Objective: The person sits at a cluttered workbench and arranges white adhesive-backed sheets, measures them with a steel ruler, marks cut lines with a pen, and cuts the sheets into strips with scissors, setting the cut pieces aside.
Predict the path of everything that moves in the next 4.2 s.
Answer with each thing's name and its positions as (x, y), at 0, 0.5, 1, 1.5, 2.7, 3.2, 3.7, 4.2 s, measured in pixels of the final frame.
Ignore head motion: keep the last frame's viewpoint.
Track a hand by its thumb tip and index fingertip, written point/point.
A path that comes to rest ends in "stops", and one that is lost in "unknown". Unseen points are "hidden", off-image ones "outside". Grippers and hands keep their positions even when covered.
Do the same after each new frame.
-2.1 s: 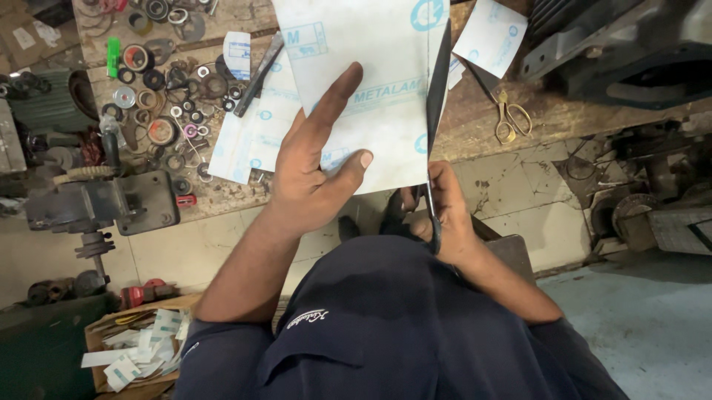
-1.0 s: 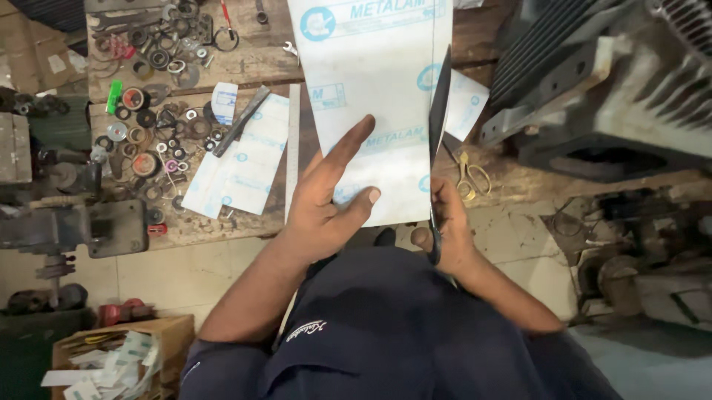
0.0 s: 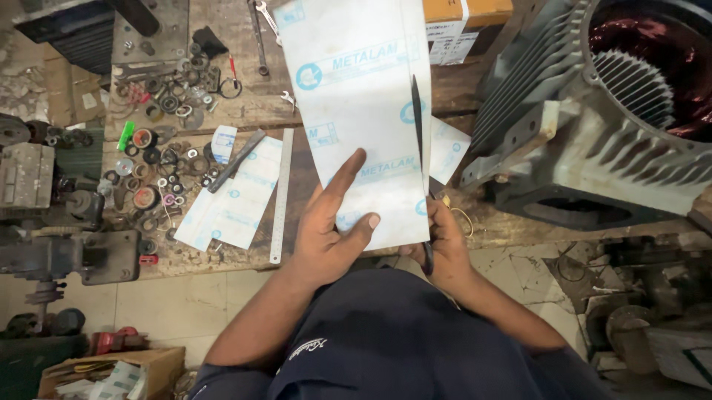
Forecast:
white METALAM sheet: (362, 117) (346, 119) (361, 163) (359, 158) (365, 164) (363, 186) (320, 184) (305, 211)
large black scissors: (425, 183) (414, 173) (407, 165) (407, 162) (404, 161) (400, 156) (385, 173) (409, 192)
left hand: (373, 217)/(357, 156) (338, 155)/(300, 76) (353, 167)/(341, 103) (351, 161)/(337, 99) (359, 167)/(341, 106) (357, 185)/(341, 127) (311, 190)/(296, 146) (300, 205)/(291, 175)
right hand: (402, 245)/(411, 217) (402, 238)/(406, 213) (434, 208)/(393, 185) (389, 209)/(390, 187) (393, 216)/(401, 202) (384, 213)/(393, 194) (377, 202)/(388, 196) (402, 216)/(424, 200)

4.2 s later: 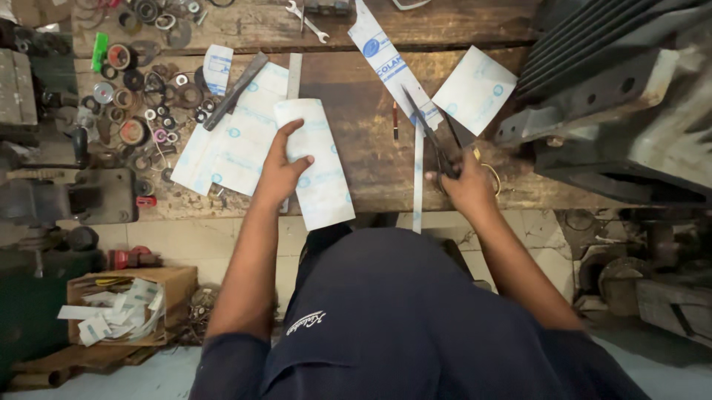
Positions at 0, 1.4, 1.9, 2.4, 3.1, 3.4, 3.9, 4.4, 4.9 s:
white METALAM sheet: (316, 163) (324, 147) (342, 158) (346, 151) stops
left hand: (311, 161)/(301, 123) (290, 149)/(298, 105) (259, 215)/(265, 186) (242, 211)/(231, 164) (216, 191)/(219, 190) (191, 176)/(199, 168) (192, 181)/(200, 174) (194, 180)/(201, 176) (192, 180)/(198, 179)
right hand: (427, 177)/(455, 159) (308, 195)/(314, 155) (301, 184)/(329, 151) (316, 212)/(307, 169) (313, 203)/(308, 163) (297, 205)/(297, 164) (298, 207)/(296, 187) (299, 195)/(292, 185) (298, 195)/(294, 186)

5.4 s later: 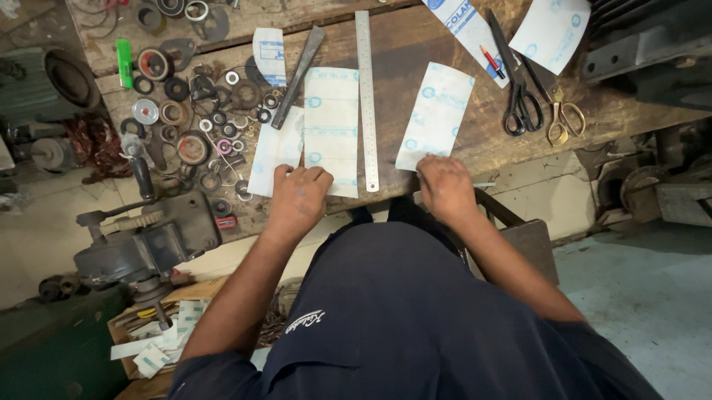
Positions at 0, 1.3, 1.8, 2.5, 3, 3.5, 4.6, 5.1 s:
red and black pen: (492, 62) (492, 62) (492, 62) (492, 62) (492, 62) (492, 62) (493, 62) (468, 93)
left hand: (318, 190)/(325, 186) (331, 197)/(329, 193) (339, 225)/(337, 189) outside outside/(677, 373) outside (490, 135)/(486, 132) (406, 177)/(387, 182)
right hand: (423, 175)/(422, 168) (424, 186)/(422, 176) (409, 197)/(421, 173) (464, 173)/(471, 161) (490, 167)/(488, 152) (495, 155)/(497, 144) (524, 70)/(531, 57) (500, 91)/(485, 86)

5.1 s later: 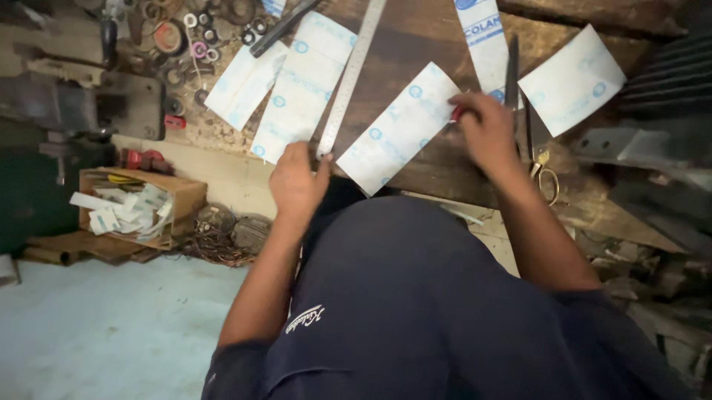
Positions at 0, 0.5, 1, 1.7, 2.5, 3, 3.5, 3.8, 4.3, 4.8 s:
white METALAM sheet: (398, 129) (400, 122) (394, 101) (402, 129) (389, 136) stops
steel ruler: (352, 72) (349, 92) (317, 101) (446, 96) (411, 145) (399, 145) (407, 137) stops
red and black pen: (458, 112) (412, 116) (428, 70) (424, 99) (420, 130) (414, 152) (416, 142) stops
left hand: (330, 156)/(310, 151) (323, 168)/(310, 163) (333, 196)/(328, 174) (422, 194)/(414, 159) (340, 149)/(335, 136) (322, 121)/(333, 102) (322, 117)/(338, 92) (322, 116)/(342, 85) (329, 112)/(345, 79) (330, 113)/(348, 81)
right hand: (463, 117)/(451, 105) (393, 143)/(413, 102) (385, 112)/(431, 64) (438, 128)/(442, 110) (396, 150)/(404, 129) (391, 156)/(391, 140) (394, 139)/(392, 122) (394, 138)/(397, 119) (396, 133)/(399, 115) (396, 134)/(399, 113)

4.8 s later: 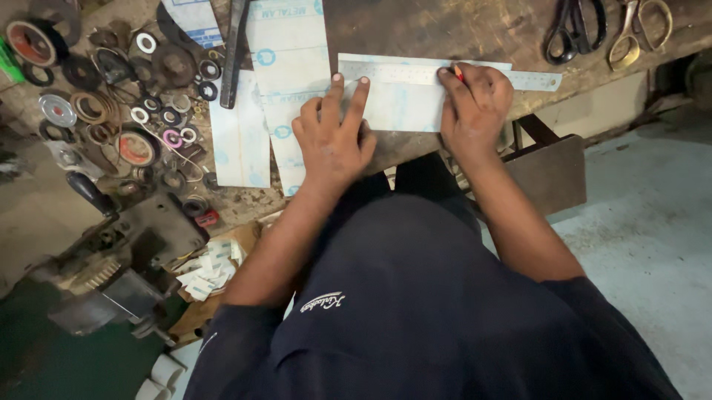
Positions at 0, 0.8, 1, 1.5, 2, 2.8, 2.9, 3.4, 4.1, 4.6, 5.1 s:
steel ruler: (448, 77) (456, 92) (454, 94) (440, 87) (435, 85) (440, 88) (442, 88) (454, 89) (459, 86) stops
red and black pen: (458, 73) (517, 141) (428, 116) (403, 77) (398, 74) (451, 80) stops
left hand: (362, 127)/(364, 81) (368, 143)/(377, 95) (368, 143)/(375, 95) (358, 135)/(363, 88) (359, 134)/(361, 86) (363, 134)/(364, 89) (367, 135)/(366, 91) (384, 134)/(391, 89) (409, 144)/(405, 92) (402, 144)/(408, 89) (403, 142)/(407, 86)
right hand: (449, 98)/(443, 74) (503, 127)/(500, 116) (410, 115)/(416, 106) (388, 74)/(392, 71) (382, 69)/(386, 67) (431, 77)/(435, 72) (432, 78)/(437, 72) (434, 77)/(440, 71) (437, 77)/(443, 73) stops

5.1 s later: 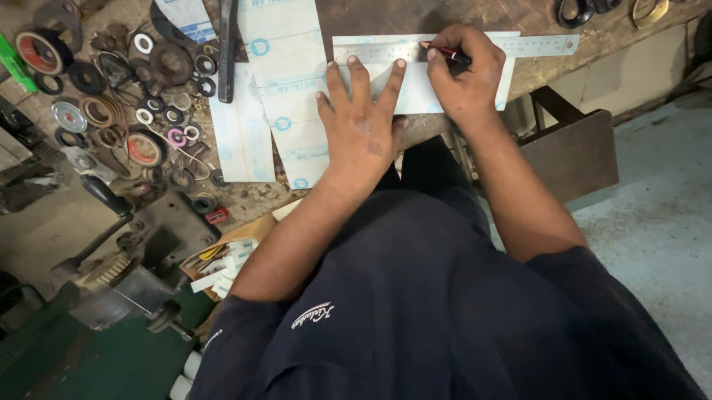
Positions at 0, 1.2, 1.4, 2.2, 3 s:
red and black pen: (447, 52) (447, 53) (447, 52) (456, 66) (473, 65)
right hand: (435, 51)/(442, 46) (431, 48)/(435, 44) (432, 45)/(435, 42) (447, 68)/(454, 61) (462, 65)/(470, 59)

